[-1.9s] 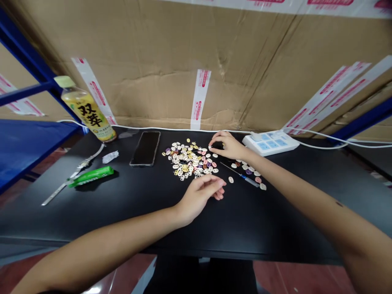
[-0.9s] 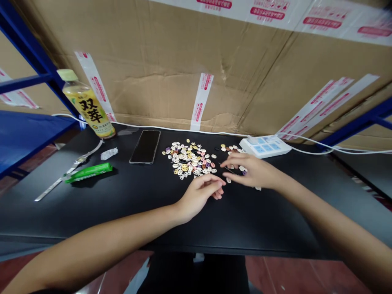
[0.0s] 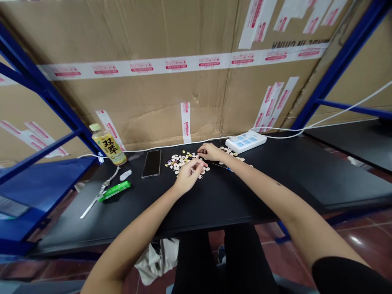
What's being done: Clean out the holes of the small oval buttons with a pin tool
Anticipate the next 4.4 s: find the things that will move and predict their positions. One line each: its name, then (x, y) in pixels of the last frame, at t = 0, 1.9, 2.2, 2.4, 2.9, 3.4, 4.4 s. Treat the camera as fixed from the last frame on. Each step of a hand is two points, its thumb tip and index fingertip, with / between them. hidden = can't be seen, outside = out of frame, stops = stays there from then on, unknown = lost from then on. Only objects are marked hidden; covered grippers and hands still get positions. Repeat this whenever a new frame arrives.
blue-handled pin tool: (224, 167) (224, 167) (224, 167) (224, 167) (224, 167) (224, 167) (238, 155)
left hand: (203, 164)/(206, 166) (191, 197)/(188, 190) (192, 198)/(188, 190) (191, 197)/(188, 190) (191, 198)/(188, 190) (203, 180)/(203, 178) (217, 151)/(218, 152)

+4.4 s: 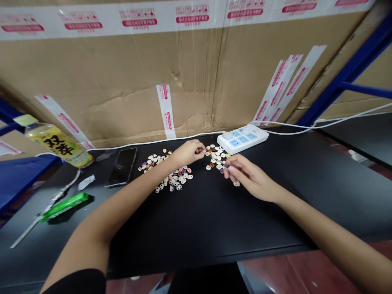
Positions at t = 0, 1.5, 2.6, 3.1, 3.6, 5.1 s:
blue-handled pin tool: (227, 166) (205, 182) (206, 189) stops
left hand: (203, 154)/(205, 155) (184, 189)/(190, 179) (189, 194)/(194, 188) (189, 194)/(193, 190) stops
right hand: (230, 170)/(227, 169) (214, 188)/(208, 184) (218, 193)/(209, 190) stops

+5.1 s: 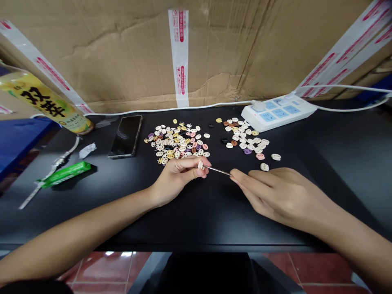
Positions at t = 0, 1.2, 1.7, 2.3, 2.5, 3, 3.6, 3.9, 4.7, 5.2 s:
blue-handled pin tool: (230, 175) (232, 174) (229, 176) (225, 172) (223, 176) (226, 170) (229, 156) (229, 167) (227, 170) (231, 155)
small white oval button: (201, 166) (202, 165) (200, 165) (199, 162) (198, 161) (199, 158) (212, 174) (214, 179) (213, 181) (219, 165)
left hand: (209, 172)/(212, 171) (207, 170)/(213, 170) (204, 169)/(211, 170) (205, 167)/(209, 166) (204, 167)/(209, 165) (205, 165)/(211, 163) (215, 185)/(221, 171) (217, 190)/(220, 180) (213, 175)/(208, 179) (200, 172)/(194, 174)
right hand: (247, 181)/(233, 174) (250, 181)/(236, 175) (246, 185)/(231, 175) (236, 182)/(226, 177) (236, 184)/(224, 177) (236, 176)/(230, 172) (229, 169)/(228, 173) (219, 183)/(220, 181) (217, 184)/(217, 184) (220, 167)/(224, 169)

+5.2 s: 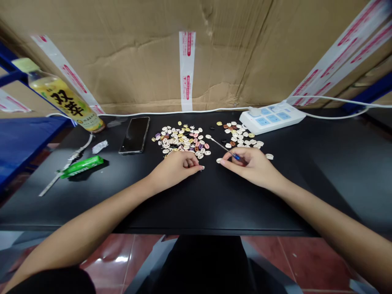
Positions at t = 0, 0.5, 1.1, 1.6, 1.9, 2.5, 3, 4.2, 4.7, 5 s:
blue-handled pin tool: (230, 152) (231, 130) (269, 128) (268, 124) (272, 125) (234, 155) (231, 157) (236, 162) (235, 167) (239, 167)
small white oval button: hidden hidden hidden hidden hidden (220, 163) (220, 168) (211, 155) (209, 155) (211, 158)
left hand: (202, 167)/(197, 169) (193, 156)/(197, 156) (236, 146)/(235, 147) (252, 140)/(250, 142) (252, 139)/(251, 139) (225, 172)/(225, 163) (222, 176)/(227, 166) (214, 161)/(219, 153) (214, 160)/(216, 157) (215, 162)/(219, 161)
right hand: (220, 162)/(224, 164) (228, 134)/(224, 136) (263, 131)/(258, 133) (268, 130)/(260, 132) (270, 129)/(262, 131) (228, 166)/(225, 169) (224, 170)/(222, 173) (247, 168)/(240, 163) (242, 176)/(235, 169) (245, 175)/(240, 170)

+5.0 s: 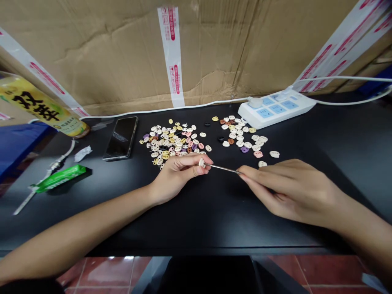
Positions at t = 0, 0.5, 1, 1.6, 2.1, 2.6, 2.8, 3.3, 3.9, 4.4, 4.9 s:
blue-handled pin tool: (236, 172) (234, 172) (233, 173) (228, 178) (231, 173) (238, 172) (235, 173) (233, 175) (228, 172) (246, 148) (229, 163)
small white oval button: (202, 163) (200, 163) (200, 161) (200, 160) (199, 157) (197, 155) (200, 159) (199, 159) (198, 153) (206, 162) (217, 177)
left hand: (207, 168)/(212, 166) (207, 167)/(211, 162) (206, 166)/(210, 161) (206, 165)/(211, 163) (204, 162)/(209, 157) (201, 159)/(206, 155) (204, 163)/(211, 160) (204, 164)/(210, 162) (203, 159)/(209, 161) (209, 169)/(212, 161) (218, 180)/(216, 178)
right hand: (245, 182)/(239, 177) (245, 182)/(237, 177) (245, 183)/(236, 177) (244, 189)/(230, 181) (242, 184)/(235, 176) (249, 181)/(244, 174) (245, 181)/(240, 175) (243, 184)/(234, 181) (237, 181)/(232, 174) (246, 161)/(242, 163) (220, 181)/(220, 180)

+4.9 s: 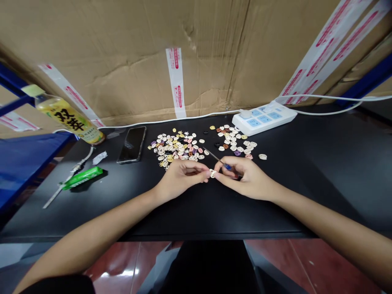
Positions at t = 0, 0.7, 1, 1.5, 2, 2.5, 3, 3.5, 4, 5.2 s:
blue-handled pin tool: (222, 163) (223, 159) (217, 160) (260, 126) (264, 125) (265, 126) (262, 128) (236, 142) (229, 163) (225, 167)
small white oval button: (213, 173) (214, 167) (205, 166) hidden hidden hidden hidden hidden hidden hidden
left hand: (213, 175)/(213, 174) (191, 169)/(191, 170) (185, 167)/(184, 169) (207, 158)/(210, 158) (237, 148)/(237, 149) (245, 149)/(246, 150) (243, 142)/(249, 140) (202, 163)/(208, 155) (199, 165)/(207, 157) (199, 162)/(207, 158)
right hand: (215, 176)/(216, 177) (215, 169)/(216, 170) (207, 166)/(207, 168) (247, 128)/(244, 132) (258, 127)/(254, 129) (258, 128)/(253, 130) (255, 130)/(251, 134) (240, 150)/(232, 154) (234, 171)/(227, 169) (233, 172)/(226, 170)

